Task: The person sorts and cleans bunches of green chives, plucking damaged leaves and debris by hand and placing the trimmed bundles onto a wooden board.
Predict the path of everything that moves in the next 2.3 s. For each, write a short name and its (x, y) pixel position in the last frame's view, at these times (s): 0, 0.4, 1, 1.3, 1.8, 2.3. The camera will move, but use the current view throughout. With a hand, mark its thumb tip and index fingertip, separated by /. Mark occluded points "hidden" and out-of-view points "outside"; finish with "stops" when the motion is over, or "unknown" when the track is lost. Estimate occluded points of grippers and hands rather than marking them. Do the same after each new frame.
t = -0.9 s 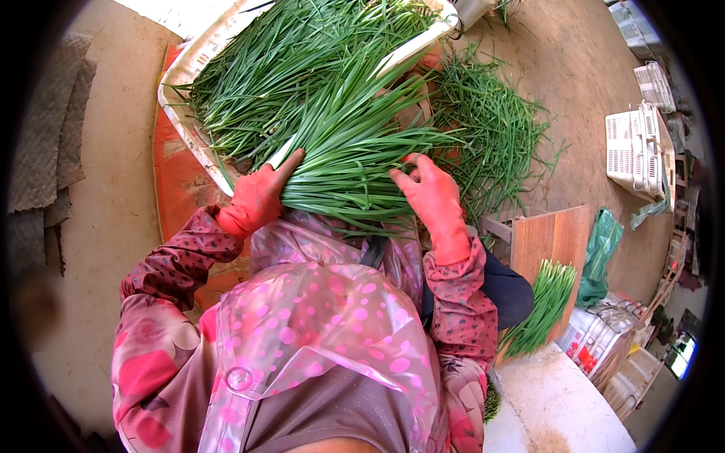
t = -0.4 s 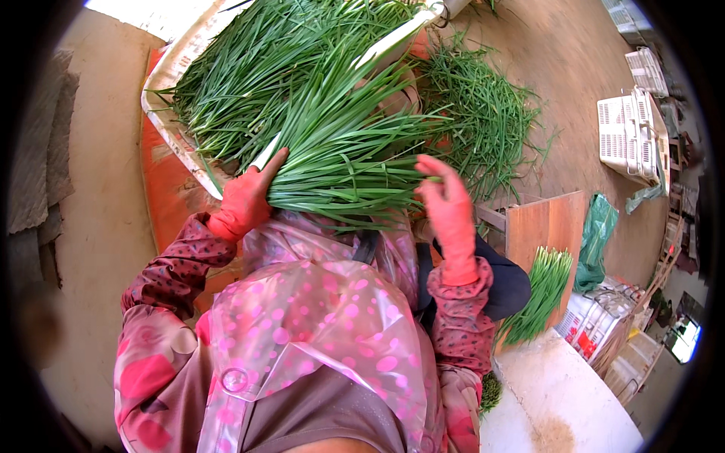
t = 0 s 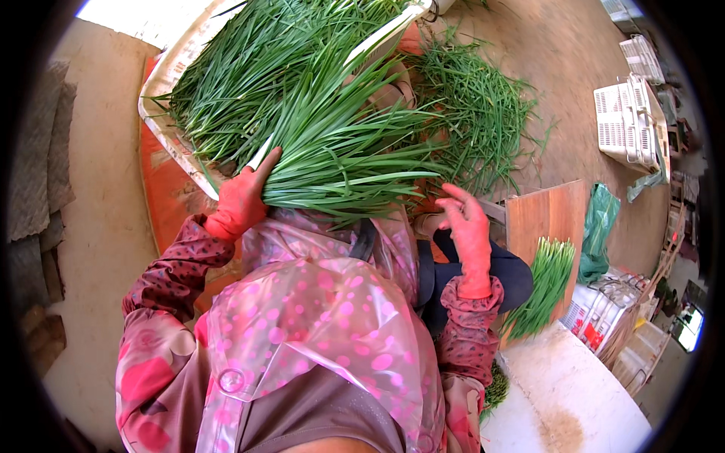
bunch of green chives: (334, 153) (335, 150) (356, 155) (363, 155) (361, 146) (355, 147)
left hand: (265, 193)/(276, 149) (270, 189)/(278, 146) (279, 178)/(316, 157) (286, 175)/(322, 148) (264, 163)/(308, 138) (265, 164)/(306, 139)
right hand: (447, 205)/(447, 189) (398, 185)/(404, 172) (496, 180)/(500, 170) (390, 172)/(395, 144) (479, 143)/(480, 133) (426, 126)/(433, 111)

